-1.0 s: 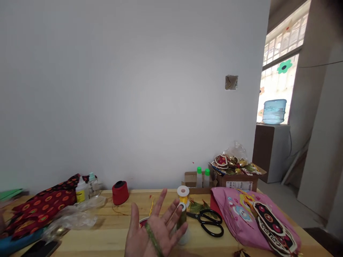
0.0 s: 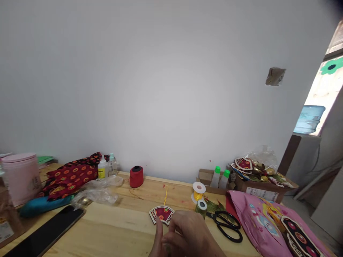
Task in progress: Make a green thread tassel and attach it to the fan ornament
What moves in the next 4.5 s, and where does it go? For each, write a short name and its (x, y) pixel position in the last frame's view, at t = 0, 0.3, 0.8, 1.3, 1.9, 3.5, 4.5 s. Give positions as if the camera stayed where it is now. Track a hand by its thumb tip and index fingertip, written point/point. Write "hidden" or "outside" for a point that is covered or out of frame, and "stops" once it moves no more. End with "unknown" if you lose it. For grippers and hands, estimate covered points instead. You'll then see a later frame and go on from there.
green thread bundle: hidden hidden hidden (171, 205) (172, 142) (163, 202) (194, 173)
left hand: (161, 216)/(179, 229) (161, 209)/(180, 224) (159, 208)/(175, 233) (157, 166)/(184, 177) (149, 120)/(170, 114) (161, 175)/(174, 177) (195, 147)/(218, 164)
right hand: (162, 240)/(169, 237) (166, 234)/(169, 236) (151, 222)/(163, 223) (174, 191)/(178, 204) (207, 160)/(209, 169) unknown

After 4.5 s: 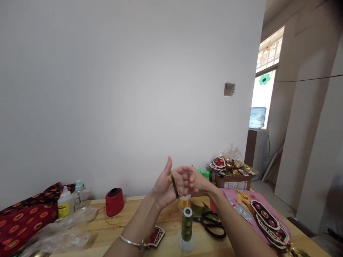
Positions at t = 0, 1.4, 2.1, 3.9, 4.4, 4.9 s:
green thread bundle: (174, 185) (168, 241) (158, 205) (149, 248) (162, 256) (152, 238)
left hand: (173, 159)/(193, 172) (166, 207)/outside (147, 181)/(165, 175) (132, 217)/(155, 196) (157, 212)/(183, 218) (137, 197)/(164, 183)

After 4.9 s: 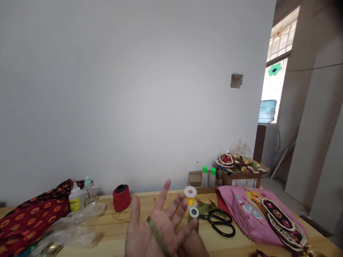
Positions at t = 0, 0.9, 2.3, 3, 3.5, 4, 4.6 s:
green thread bundle: (158, 236) (155, 219) (153, 158) (130, 232) (147, 208) (149, 210) (155, 216)
left hand: (140, 195)/(168, 181) (134, 194)/(156, 176) (138, 134)/(138, 131) (123, 180)/(121, 178) (138, 182)/(153, 171) (145, 185)/(159, 180) (156, 188)/(175, 213)
right hand: (166, 234)/(163, 236) (170, 229)/(171, 230) (187, 155)/(180, 149) (218, 231)/(211, 232) (169, 208)/(150, 215) unknown

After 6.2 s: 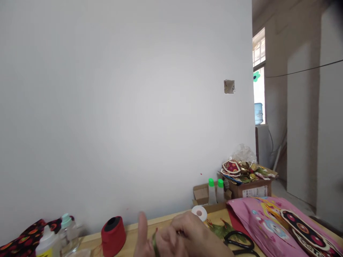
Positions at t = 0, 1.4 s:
green thread bundle: (155, 243) (166, 250)
left hand: (152, 213)/(173, 236) (167, 209)/(188, 240)
right hand: (171, 236)/(167, 245) (172, 234)/(174, 239)

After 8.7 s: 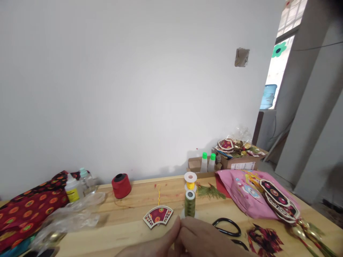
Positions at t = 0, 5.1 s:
right hand: (175, 252)/(178, 251) (195, 239)/(194, 244)

